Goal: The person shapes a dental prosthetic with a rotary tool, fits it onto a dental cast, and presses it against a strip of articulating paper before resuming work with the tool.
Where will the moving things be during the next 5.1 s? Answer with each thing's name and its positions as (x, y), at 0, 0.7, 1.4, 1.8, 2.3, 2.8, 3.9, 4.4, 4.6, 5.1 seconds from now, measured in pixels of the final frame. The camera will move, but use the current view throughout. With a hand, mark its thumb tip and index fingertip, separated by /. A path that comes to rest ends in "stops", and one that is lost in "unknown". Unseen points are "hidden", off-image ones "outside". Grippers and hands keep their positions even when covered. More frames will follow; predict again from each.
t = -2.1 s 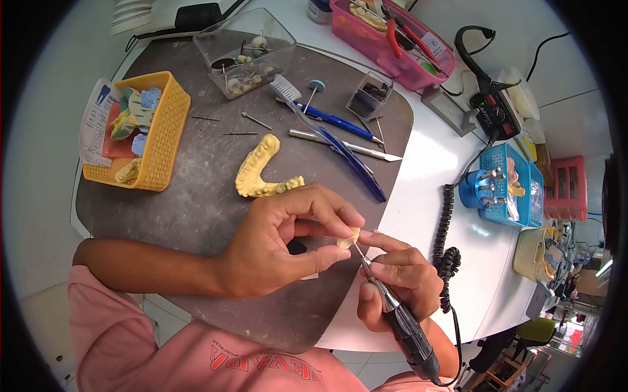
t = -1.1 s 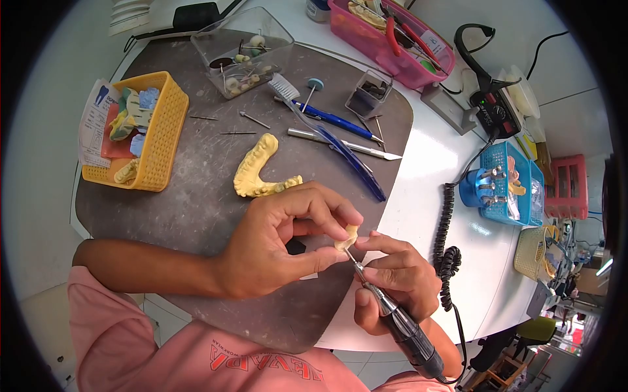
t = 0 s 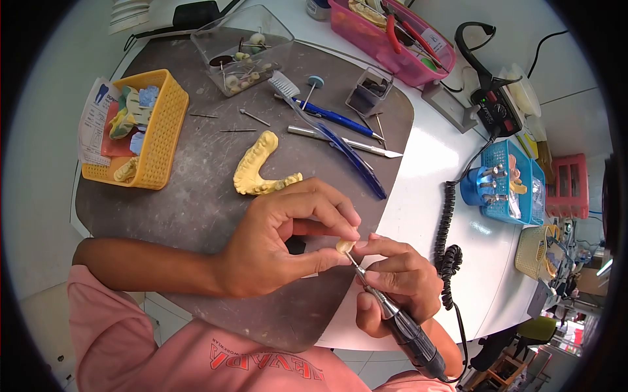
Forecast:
small dental prosthetic: (345, 245) (346, 244) (347, 234) (346, 232) (325, 227) (277, 108) (293, 164) (302, 170) (301, 171) (307, 173)
black rotary handpiece: (401, 322) (402, 322) (432, 305) (442, 200) (419, 184) (422, 188) stops
yellow dental arch cast: (250, 169) (250, 169) (250, 169) (250, 169) (250, 169) (249, 184) (316, 179) (313, 182) stops
left hand: (342, 262)/(346, 234) (341, 260)/(349, 232) (340, 249)/(349, 224) (342, 238)/(348, 221) (327, 211)/(340, 203) (269, 110)/(282, 87) (288, 142)/(295, 129) (294, 155)/(297, 145) (295, 157)/(298, 147) (299, 167)/(302, 153)
right hand: (353, 286)/(370, 275) (355, 285)/(371, 272) (396, 266)/(406, 253) (422, 214)/(434, 210) (414, 204)/(443, 186) (282, 193)/(287, 162) (332, 165)/(332, 131) (325, 171)/(332, 136) stops

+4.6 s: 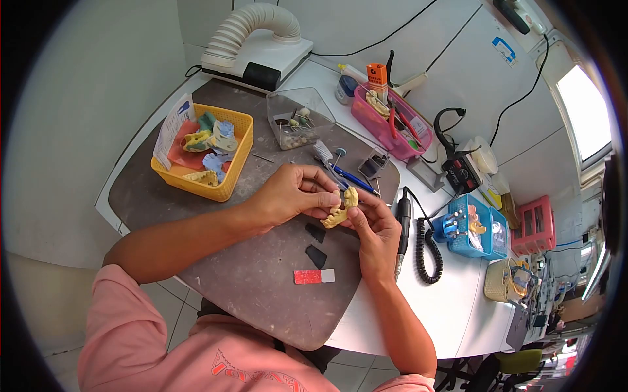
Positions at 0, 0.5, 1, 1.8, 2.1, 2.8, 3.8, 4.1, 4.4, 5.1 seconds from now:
left hand: (336, 194)/(334, 190) (338, 200)/(337, 194) (338, 203)/(337, 196) (338, 204)/(337, 195) (336, 195)/(335, 187) (337, 206)/(339, 201) stops

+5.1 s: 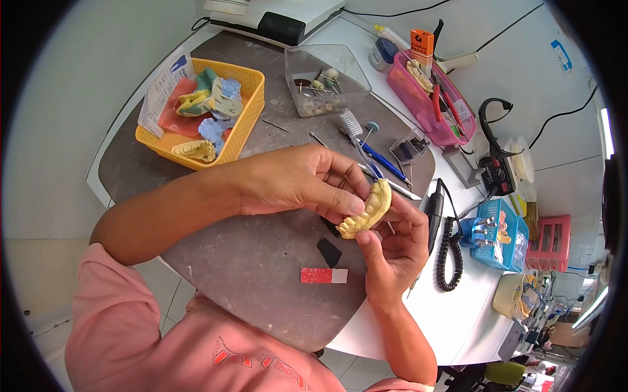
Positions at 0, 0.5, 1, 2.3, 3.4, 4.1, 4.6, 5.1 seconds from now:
small dental prosthetic: (371, 204) (371, 205) (373, 203) (380, 187) (535, 157) (529, 169) stops
yellow dental arch cast: (370, 215) (369, 216) (370, 214) (379, 191) (522, 156) (517, 168) stops
left hand: (365, 206)/(368, 201) (362, 204)/(365, 203) (365, 208)/(366, 200) (367, 192)/(376, 155) (519, 195)/(536, 104) (522, 207)/(534, 111) (516, 206)/(532, 111) (517, 205)/(529, 110)
right hand: (355, 229)/(393, 191) (357, 228)/(393, 190) (356, 229)/(394, 190) (390, 212)/(403, 202) (525, 198)/(533, 158) (515, 205)/(514, 172) (515, 203)/(514, 174) (516, 200)/(514, 165)

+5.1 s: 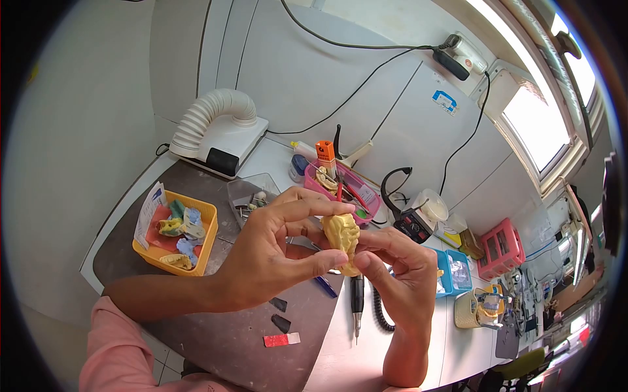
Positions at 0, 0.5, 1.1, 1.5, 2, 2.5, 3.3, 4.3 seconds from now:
small dental prosthetic: (351, 236) (353, 241) (352, 239) (352, 240) (353, 241) (352, 244) (264, 290) hidden
yellow dental arch cast: (342, 240) (345, 243) (345, 244) (348, 246) (349, 247) (348, 249) (259, 304) (262, 319)
black sandpaper piece: (279, 304) (279, 304) (279, 304) (279, 304) (279, 304) (279, 304) (279, 304) (264, 308)
left hand: (341, 258)/(351, 205) (342, 262)/(352, 209) (345, 258)/(349, 212) (347, 253)/(349, 213) (346, 251)/(347, 214) (348, 254)/(348, 218) (265, 299)/(262, 278) (264, 276)/(265, 260)
right hand: (350, 255)/(349, 237) (359, 249)/(357, 239) (360, 248)/(355, 236) (360, 250)/(353, 233) (366, 245)/(358, 229) (356, 247)/(350, 235) (298, 310)/(299, 302) (272, 305)/(275, 297)

